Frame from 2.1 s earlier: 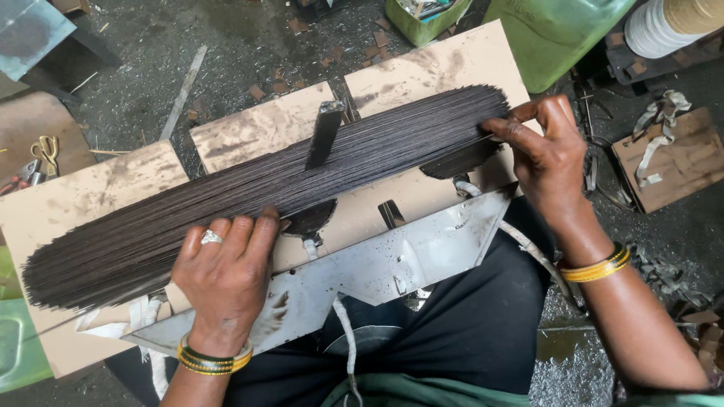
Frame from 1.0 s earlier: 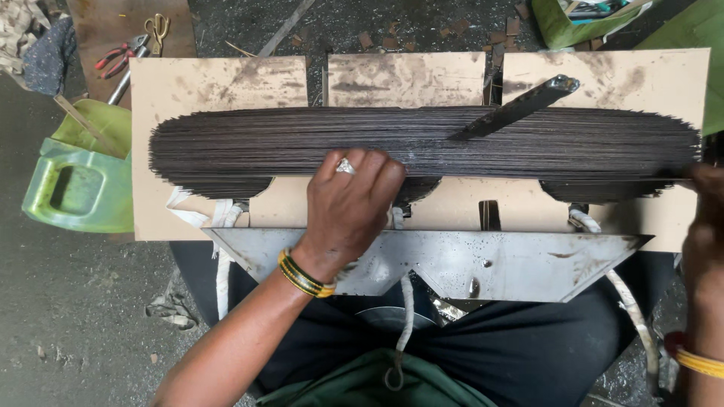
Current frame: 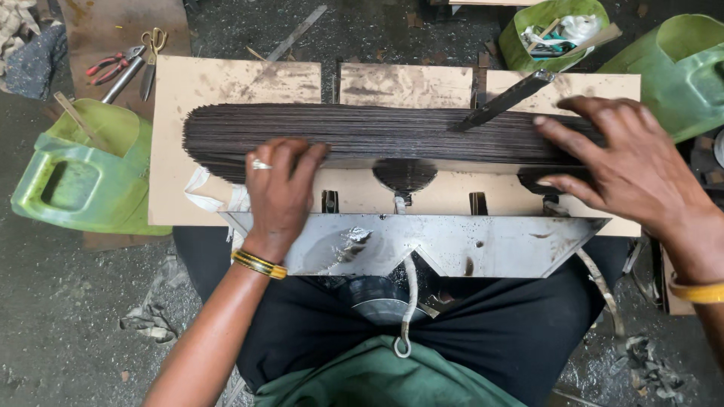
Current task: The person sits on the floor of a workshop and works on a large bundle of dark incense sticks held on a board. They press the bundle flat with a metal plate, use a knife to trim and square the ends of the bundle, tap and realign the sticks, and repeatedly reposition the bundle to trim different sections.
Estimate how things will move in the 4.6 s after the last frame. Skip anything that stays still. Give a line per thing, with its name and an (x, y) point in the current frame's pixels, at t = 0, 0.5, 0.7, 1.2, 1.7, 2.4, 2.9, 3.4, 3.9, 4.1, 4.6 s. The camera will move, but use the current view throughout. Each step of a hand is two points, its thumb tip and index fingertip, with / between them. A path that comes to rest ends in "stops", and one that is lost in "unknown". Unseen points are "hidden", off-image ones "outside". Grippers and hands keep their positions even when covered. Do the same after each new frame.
left hand: (314, 164)/(329, 144) (296, 170)/(303, 167) (289, 173)/(293, 177) (282, 167)/(281, 177) (274, 174)/(285, 165) (289, 185)/(287, 179) (280, 242)/(281, 231) (329, 213)/(329, 184) (385, 281)/(382, 206) (385, 279)/(381, 207) (313, 242)/(324, 222)
right hand: (549, 184)/(541, 127) (542, 179)/(513, 140) (629, 128)/(645, 56) (527, 166)/(540, 95) (504, 178)/(464, 157) (530, 171)/(470, 183) (504, 213)/(469, 199) (495, 183)/(462, 171) (436, 266)/(450, 208) (437, 265)/(458, 208) (478, 254)/(485, 245)

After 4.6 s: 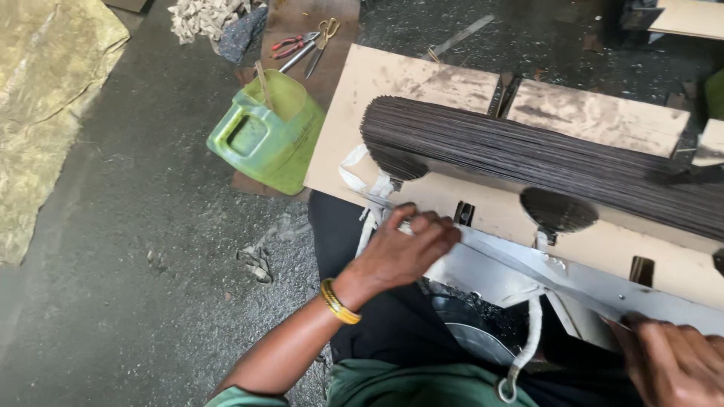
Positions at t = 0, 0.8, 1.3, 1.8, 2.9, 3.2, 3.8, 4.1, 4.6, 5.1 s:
dark-handled knife: (699, 175) (699, 175) (699, 175) (699, 175) (699, 175) (699, 175) (699, 175) (699, 175) outside (710, 304)
thin grey metal sheet: (543, 275) (533, 197) (529, 200) (553, 193) (564, 190) (578, 194) (588, 210) (593, 203) (583, 200) (586, 208)
left hand: (435, 249)/(454, 234) (364, 134)/(357, 119) (335, 135)/(344, 120) (353, 137)/(357, 131) (366, 141)/(367, 132) (365, 139)/(367, 126) (547, 190)/(559, 190) (554, 189)/(568, 181) (552, 189)/(562, 184) (541, 188)/(559, 188)
right hand: (620, 328)/(634, 322) (607, 232)/(614, 230) (588, 230)/(594, 224) (619, 221)/(633, 220) (620, 214)/(661, 226) (628, 219)/(663, 211) (654, 226)/(666, 225) (694, 218)/outside outside (717, 304)/outside

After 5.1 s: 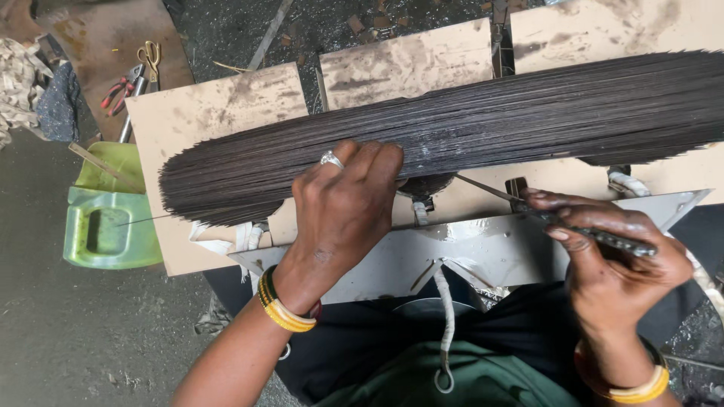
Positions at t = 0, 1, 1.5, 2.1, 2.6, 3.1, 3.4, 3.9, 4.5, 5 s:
dark-handled knife: (560, 220) outside (533, 94) stops
thin grey metal sheet: (438, 243) (438, 243) (438, 243) (438, 243) (438, 243) (438, 238) (439, 233) (441, 250) (471, 187) (479, 190)
left hand: (378, 173)/(388, 171) (390, 162)/(396, 151) (303, 204)/(318, 117) (335, 192)/(371, 148) (340, 196)/(382, 171) (424, 286)/(396, 211) (424, 283)/(399, 214) (374, 273)/(391, 248) (390, 200)/(435, 165) (440, 213)/(490, 172)
right hand: (566, 216)/(573, 212) outside (527, 167)/(546, 86) (564, 175)/(547, 133) (563, 167)/(553, 127) (466, 282)/(480, 203) (475, 281)/(481, 204) (560, 255)/(547, 222) outside outside

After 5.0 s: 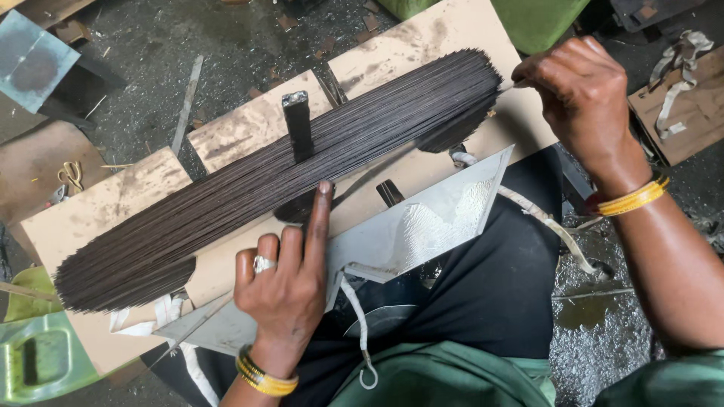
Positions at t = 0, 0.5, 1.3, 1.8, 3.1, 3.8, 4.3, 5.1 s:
dark-handled knife: (299, 127) (299, 127) (299, 127) (344, 108) (321, 81) (285, 119) stops
thin grey metal sheet: (328, 201) (301, 199) (291, 196) (275, 204) (273, 205) hidden hidden hidden
left hand: (300, 230)/(316, 185) (274, 205)/(277, 200) (265, 207)/(263, 199) (257, 204)/(249, 200) (265, 205)/(255, 202) (269, 228)/(233, 162) (271, 242)/(264, 215) (345, 291)/(306, 238)
right hand: (540, 78)/(529, 77) (524, 83)/(501, 71) (490, 100)/(477, 73) (358, 114)/(367, 101) (334, 98)/(340, 80) (439, 157)/(385, 158) (400, 188)/(357, 190) (382, 266)/(363, 208)

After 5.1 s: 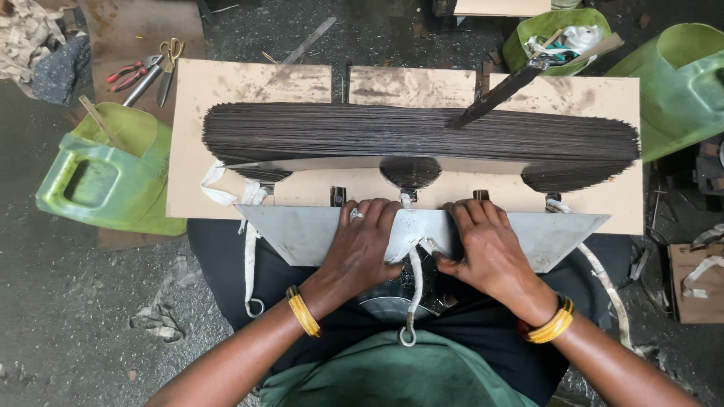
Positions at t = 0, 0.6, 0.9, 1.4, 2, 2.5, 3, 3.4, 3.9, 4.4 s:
thin grey metal sheet: (416, 226) (426, 225) (419, 233) (376, 187) (379, 163) (408, 161) (422, 166) (422, 164) hidden hidden
left hand: (399, 267)/(396, 204) (402, 267)/(406, 210) (383, 248)/(402, 234) (201, 171)/(198, 159) (175, 155)/(175, 141) (207, 155)/(202, 147) (399, 166)/(404, 161) (400, 157)/(403, 142) (348, 178)/(383, 139) (345, 167)/(392, 169)
right hand: (442, 263)/(454, 207) (444, 256)/(474, 208) (494, 262)/(499, 250) (474, 240)/(467, 223) (458, 193)/(452, 176) (464, 172)/(477, 166) (476, 174)/(474, 167) (460, 174)/(478, 142) (495, 184)/(488, 149) (492, 199)/(491, 151)

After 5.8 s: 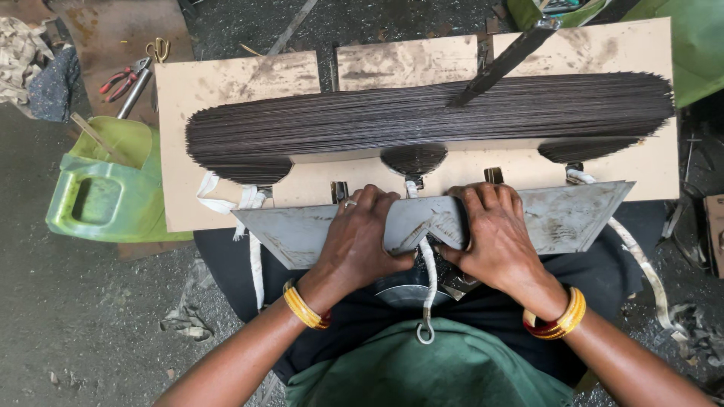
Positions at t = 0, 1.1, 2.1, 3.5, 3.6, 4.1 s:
thin grey metal sheet: (425, 215) (450, 178) (439, 158) (460, 151) (457, 154) (467, 148)
left hand: (407, 260)/(394, 196) (410, 185)/(412, 173) (352, 214)/(339, 196) (424, 159)/(425, 152) (433, 161)/(431, 155) (443, 149)/(447, 146)
right hand: (439, 251)/(456, 192) (704, 145)/(675, 143) (582, 170)/(647, 132) (699, 123)/(690, 121) (702, 127)/(691, 123) outside/(722, 113)

